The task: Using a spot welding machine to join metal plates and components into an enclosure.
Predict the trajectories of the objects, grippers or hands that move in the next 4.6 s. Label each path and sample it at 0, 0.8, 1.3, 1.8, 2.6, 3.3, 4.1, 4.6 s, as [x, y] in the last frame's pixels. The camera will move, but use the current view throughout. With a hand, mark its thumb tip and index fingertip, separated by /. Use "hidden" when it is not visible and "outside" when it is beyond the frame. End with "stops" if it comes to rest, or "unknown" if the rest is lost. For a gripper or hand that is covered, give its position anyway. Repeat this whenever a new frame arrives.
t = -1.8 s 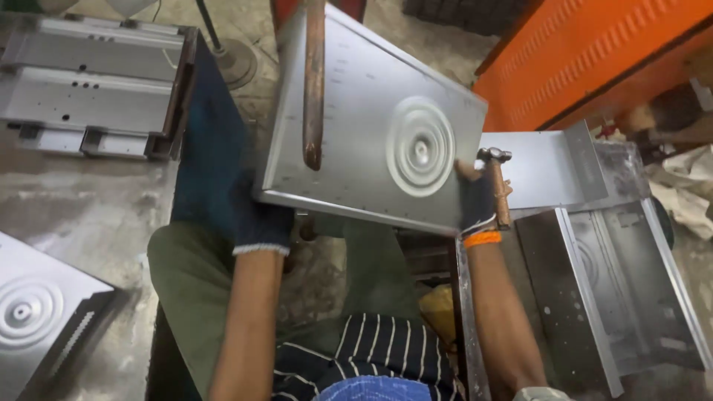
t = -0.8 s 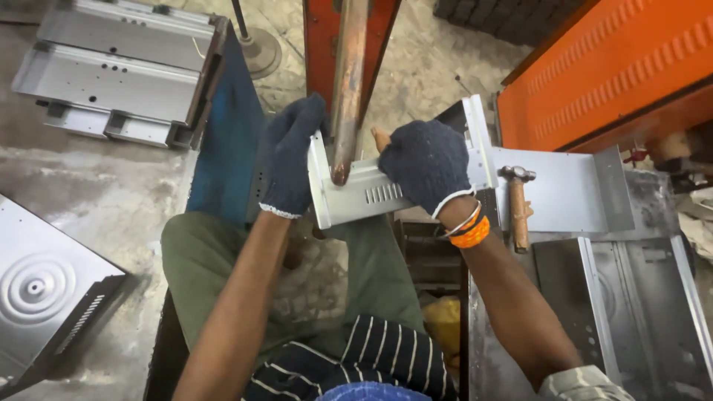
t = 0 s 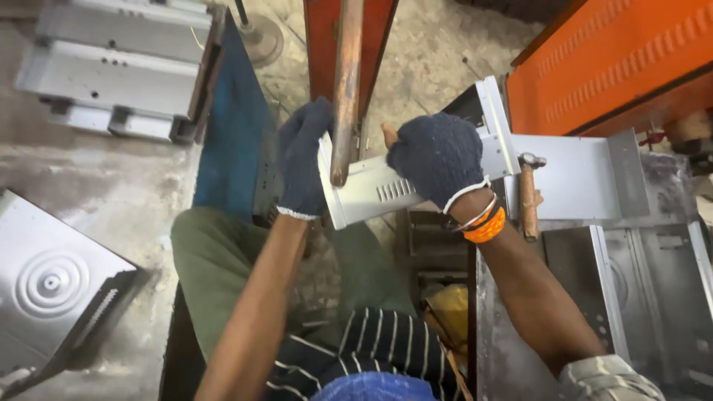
sheet metal enclosure with vents: [396, 178] [393, 167] [398, 173] [344, 241] [283, 203] [275, 164] [288, 149] [299, 132]
left hand: [321, 107]/[334, 115] [315, 84]/[323, 102] [316, 97]/[325, 117] [200, 225]/[229, 217] [304, 149]/[271, 174] [290, 102]/[263, 126] [301, 87]/[276, 113] [313, 73]/[292, 90]
right hand: [386, 134]/[413, 157] [387, 121]/[406, 129] [384, 119]/[412, 142] [465, 205]/[462, 236] [386, 147]/[364, 161] [372, 112]/[353, 126] [380, 97]/[369, 110] [393, 87]/[381, 112]

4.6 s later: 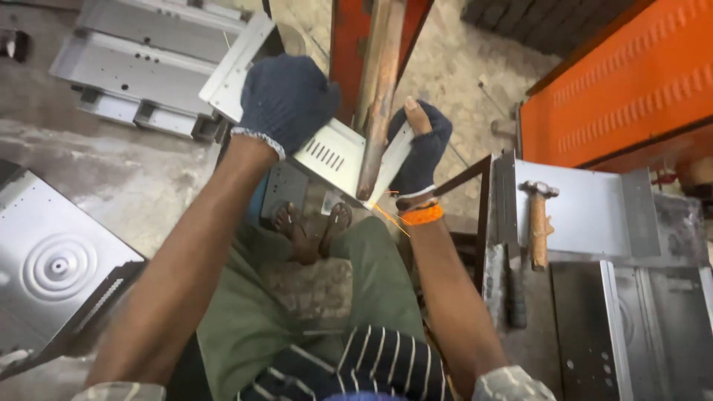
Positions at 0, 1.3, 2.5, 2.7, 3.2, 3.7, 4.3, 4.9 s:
sheet metal enclosure with vents: [315, 145] [409, 305] [626, 342] hidden hidden hidden hidden hidden
metal base panel with embossed rings and vented ends: [59, 267] [59, 267] [59, 267] outside [38, 316] outside [311, 198] [469, 248]
left hand: [333, 87]/[311, 102] [423, 289]/[400, 301] [248, 253]/[245, 245] [124, 288]/[86, 295] [149, 315]/[148, 324] [108, 316]/[52, 317] [306, 299]/[263, 243] [396, 330]/[397, 305]
right hand: [413, 105]/[399, 129] [468, 195]/[437, 218] [307, 283]/[319, 273] [197, 338]/[223, 324] [181, 348]/[197, 332] [106, 322]/[44, 305] [372, 312]/[385, 269] [389, 341]/[397, 295]

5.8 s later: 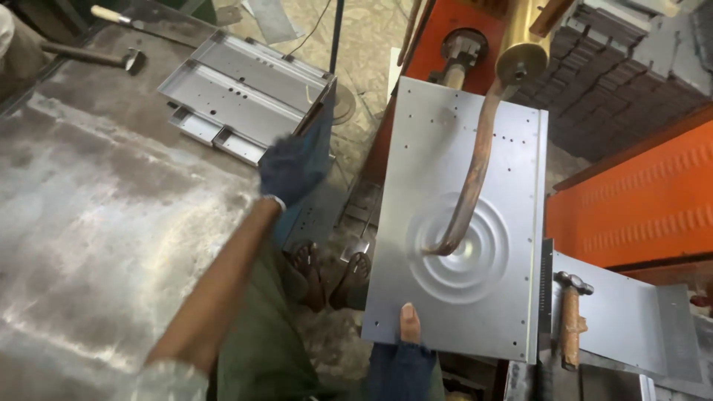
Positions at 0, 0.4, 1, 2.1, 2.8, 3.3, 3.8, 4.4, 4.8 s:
metal base panel with embossed rings and vented ends: [462, 217] [462, 216] [455, 231] [460, 237] [452, 241] [456, 239] [461, 221] [521, 210] [528, 177]
narrow metal side plate with holes: [231, 106] [241, 134] [169, 172] [278, 235] [346, 241] [349, 211] [364, 214] [415, 187] [428, 156]
left hand: [322, 173]/[309, 138] [269, 188]/[272, 184] [71, 127]/[79, 114] [311, 269]/[331, 271] [324, 244]/[353, 264] [329, 223]/[363, 228] [383, 271]/[368, 218] [415, 237]/[408, 180] [425, 183]/[413, 131]
right hand: [402, 330]/[388, 317] [411, 303]/[402, 296] [410, 311]/[402, 301] [423, 348]/[422, 332] [422, 384]/[421, 367] [421, 318]/[414, 307] [465, 326]/[440, 301] [572, 269]/[536, 248] [581, 241]/[547, 228]

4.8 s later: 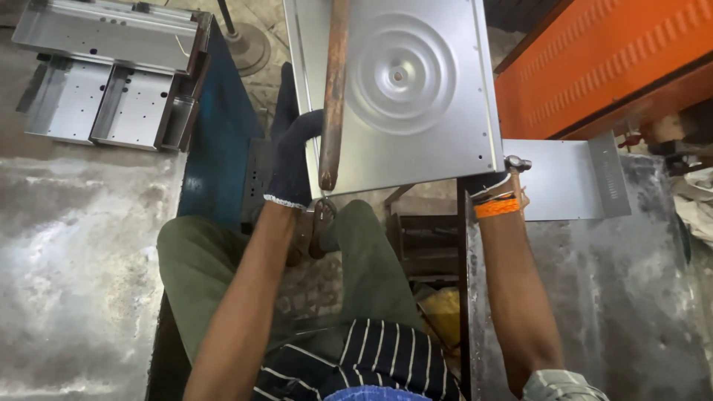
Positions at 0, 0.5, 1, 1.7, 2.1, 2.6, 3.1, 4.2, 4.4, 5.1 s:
metal base panel with embossed rings and vented ends: [392, 78] [375, 94] [323, 136] [415, 130] [437, 119] [441, 113] [455, 110] [402, 107] [398, 95] [322, 96]
narrow metal side plate with holes: [301, 89] [285, 114] [276, 216] [402, 226] [418, 213] [431, 207] [451, 200] [403, 200] [397, 189] [320, 191]
left hand: [318, 120]/[291, 66] [315, 160]/[318, 138] [365, 239]/[312, 227] [285, 148]/[277, 112] [305, 148]/[294, 109] [313, 149]/[304, 112] [371, 208]/[313, 117] [324, 208]/[275, 139] [305, 203]/[277, 159] [242, 196]/[165, 124]
right hand: [497, 130]/[465, 128] [500, 95]/[465, 102] [441, 191]/[434, 171] [528, 167]/[518, 161] [546, 149]/[530, 137] [552, 139]/[538, 126] [569, 124]/[555, 120] [525, 107]/[513, 108] [516, 99]/[501, 102] [444, 108]/[425, 107]

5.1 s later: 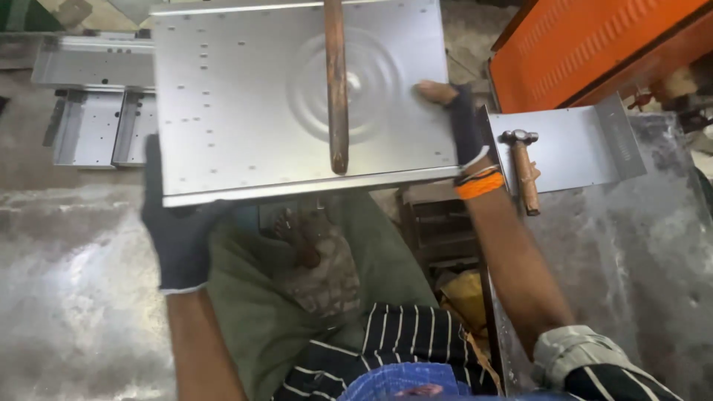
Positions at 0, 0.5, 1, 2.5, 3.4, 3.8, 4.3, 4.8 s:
metal base panel with embossed rings and vented ends: [303, 98] [265, 109] [231, 106] [377, 168] [380, 180] [374, 154] [376, 146] [376, 187]
narrow metal side plate with holes: [312, 188] [273, 198] [233, 198] [312, 188] [317, 200] [307, 158] [307, 153] [307, 196]
left hand: [237, 200]/[158, 141] [182, 210]/[115, 150] [159, 191]/[101, 133] [296, 111]/[306, 123] [304, 119]/[317, 122] [289, 87]/[300, 102] [294, 93]/[300, 113] [282, 127]/[297, 139]
right hand: [424, 96]/[406, 97] [382, 96]/[370, 93] [360, 103]/[350, 89] [358, 120]/[386, 138] [370, 135]/[395, 148] [359, 105]/[386, 124] [363, 114]/[384, 120] [353, 140]/[386, 156]

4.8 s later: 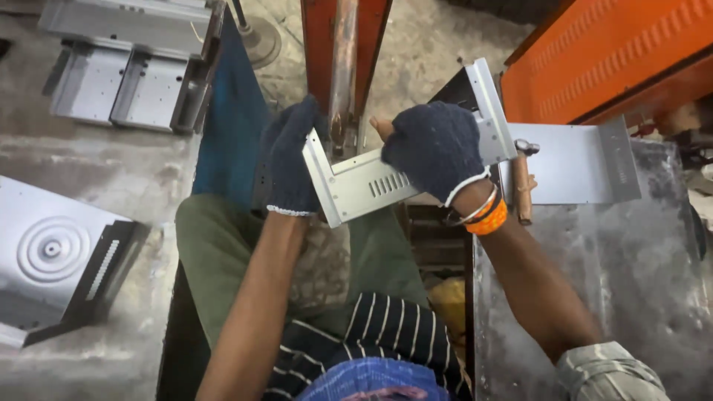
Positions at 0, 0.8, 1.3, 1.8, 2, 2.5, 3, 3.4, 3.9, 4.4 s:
metal base panel with embossed rings and vented ends: [392, 178] [432, 241] [328, 266] [247, 285] [305, 260] [277, 170] [281, 165] [287, 166] [305, 130] [310, 139]
narrow metal side plate with holes: [321, 178] [325, 235] [355, 254] [385, 246] [388, 251] [357, 180] [359, 171] [362, 176] [377, 144] [382, 151]
left hand: [306, 105]/[319, 119] [195, 209]/[221, 194] [202, 244]/[222, 242] [254, 221]/[260, 241] [325, 192]/[305, 221] [316, 113]/[285, 139] [312, 100]/[290, 126] [318, 104]/[294, 129] [335, 76]/[309, 100] [338, 79]/[315, 102]
right hand: [376, 128]/[405, 148] [444, 179]/[450, 217] [487, 223]/[481, 215] [499, 211]/[487, 191] [501, 182]/[478, 159] [373, 103]/[367, 125] [375, 91]/[356, 104] [380, 99]/[369, 121] [393, 68]/[384, 98] [394, 72]/[387, 103]

